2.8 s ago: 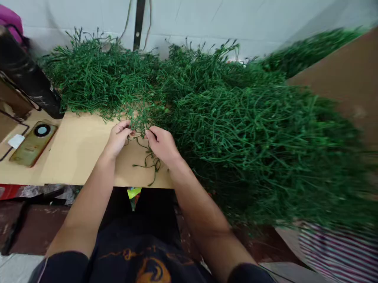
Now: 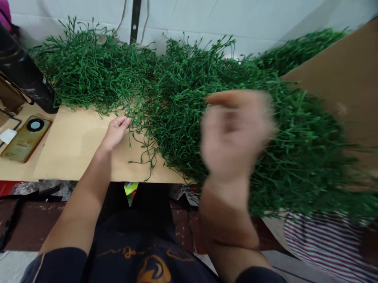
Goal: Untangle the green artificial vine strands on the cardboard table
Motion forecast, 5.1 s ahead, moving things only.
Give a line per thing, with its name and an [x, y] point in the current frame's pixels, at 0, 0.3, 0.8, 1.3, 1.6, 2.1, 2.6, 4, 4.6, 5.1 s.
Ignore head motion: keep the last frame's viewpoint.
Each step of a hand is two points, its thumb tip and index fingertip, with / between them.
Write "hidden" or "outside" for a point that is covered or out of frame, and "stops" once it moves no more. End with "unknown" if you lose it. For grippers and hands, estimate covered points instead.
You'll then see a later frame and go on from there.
tangled bunch of green vine strands: [136, 124] [134, 124] [127, 118] [135, 124] [132, 125] [122, 116] [134, 122] [133, 121] [127, 121] [134, 126]
green vine sprig: hidden [134, 135] [122, 157] hidden hidden hidden hidden hidden hidden hidden
green vine sprig: hidden hidden hidden hidden [133, 130] [99, 163] hidden hidden hidden hidden
left hand: [132, 117]/[126, 128] [132, 117]/[125, 128] [122, 111]/[121, 121] [131, 116]/[126, 126] [133, 117]/[127, 127] [114, 111]/[116, 118] [129, 117]/[126, 126] [132, 114]/[126, 123] [125, 111]/[120, 121] [135, 122]/[130, 128]

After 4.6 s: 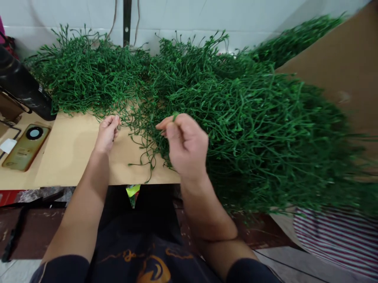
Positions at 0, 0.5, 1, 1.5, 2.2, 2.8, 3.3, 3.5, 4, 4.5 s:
tangled bunch of green vine strands: [124, 123] [131, 128] [118, 121] [97, 133] [103, 131] [116, 120] [124, 120] [126, 120] [113, 123] [116, 129]
green vine sprig: hidden [134, 135] [123, 157] hidden hidden hidden hidden hidden hidden hidden
left hand: [121, 113]/[117, 123] [132, 124]/[127, 130] [111, 113]/[109, 122] [86, 109]/[88, 131] [107, 112]/[103, 133] [105, 118]/[102, 118] [123, 127]/[122, 117] [119, 119]/[119, 121] [103, 111]/[105, 123] [114, 116]/[110, 129]
right hand: [165, 129]/[160, 140] [135, 131]/[134, 130] [133, 151]/[133, 160] unknown

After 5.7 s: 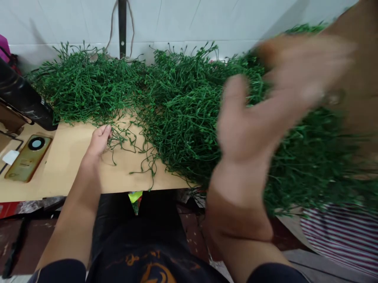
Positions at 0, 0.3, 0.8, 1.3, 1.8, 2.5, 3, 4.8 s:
tangled bunch of green vine strands: [118, 139] [116, 141] [108, 135] [119, 138] [117, 138] [120, 139] [119, 135] [114, 136]
left hand: [112, 125]/[110, 136] [116, 124]/[110, 138] [102, 115]/[103, 129] [111, 118]/[111, 131] [115, 122]/[114, 133] [111, 122]/[112, 130] [109, 114]/[113, 126] [100, 111]/[104, 127]
right hand: [230, 84]/[211, 57] [115, 130]/[117, 135] [121, 140]/[126, 151] unknown

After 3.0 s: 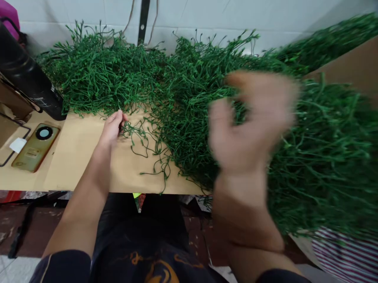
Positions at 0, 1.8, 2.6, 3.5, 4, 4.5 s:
tangled bunch of green vine strands: [131, 130] [125, 131] hidden [119, 132] [121, 129] [115, 130]
green vine sprig: hidden hidden hidden [120, 138] [121, 161] hidden
left hand: [122, 106]/[125, 120] [112, 102]/[115, 121] unknown
right hand: [208, 110]/[197, 93] [225, 116]/[241, 85] [120, 176]/[120, 180] [123, 136]/[121, 138] [130, 161]/[128, 166] [269, 108]/[269, 83]

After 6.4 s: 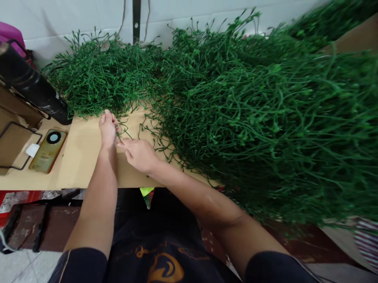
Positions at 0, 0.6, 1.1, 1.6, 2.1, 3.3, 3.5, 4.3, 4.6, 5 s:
tangled bunch of green vine strands: [120, 130] [120, 130] [122, 125] [120, 125] [118, 125] [141, 132] [138, 136] [138, 132] stops
green vine sprig: hidden hidden [137, 141] [99, 178] [140, 146] hidden hidden hidden hidden hidden
right hand: [119, 145]/[120, 145] [128, 144]/[132, 152] [135, 132]/[140, 145] [120, 179]/[133, 188] [167, 139]/[175, 156] [149, 123]/[155, 127] [136, 131]/[142, 130] [140, 123]/[148, 134] [142, 116]/[149, 134] [143, 118]/[148, 133]

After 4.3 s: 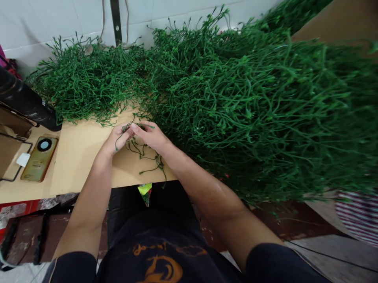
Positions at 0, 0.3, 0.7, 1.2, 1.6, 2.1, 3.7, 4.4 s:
tangled bunch of green vine strands: [126, 132] [127, 132] [129, 132] [131, 131] [132, 132] [131, 130] [57, 203] [19, 234]
left hand: [139, 128]/[131, 135] [137, 124]/[130, 136] [143, 125]/[133, 135] [145, 128]/[135, 134] [143, 130]/[134, 135] [130, 119]/[123, 129] [63, 238]/[66, 224] [31, 238]/[28, 227]
right hand: [127, 124]/[137, 133] [129, 117]/[138, 133] [130, 119]/[137, 132] [135, 121]/[138, 131] [134, 121]/[139, 131] [141, 116]/[147, 124] [196, 143]/[188, 137] [153, 159]/[151, 155]

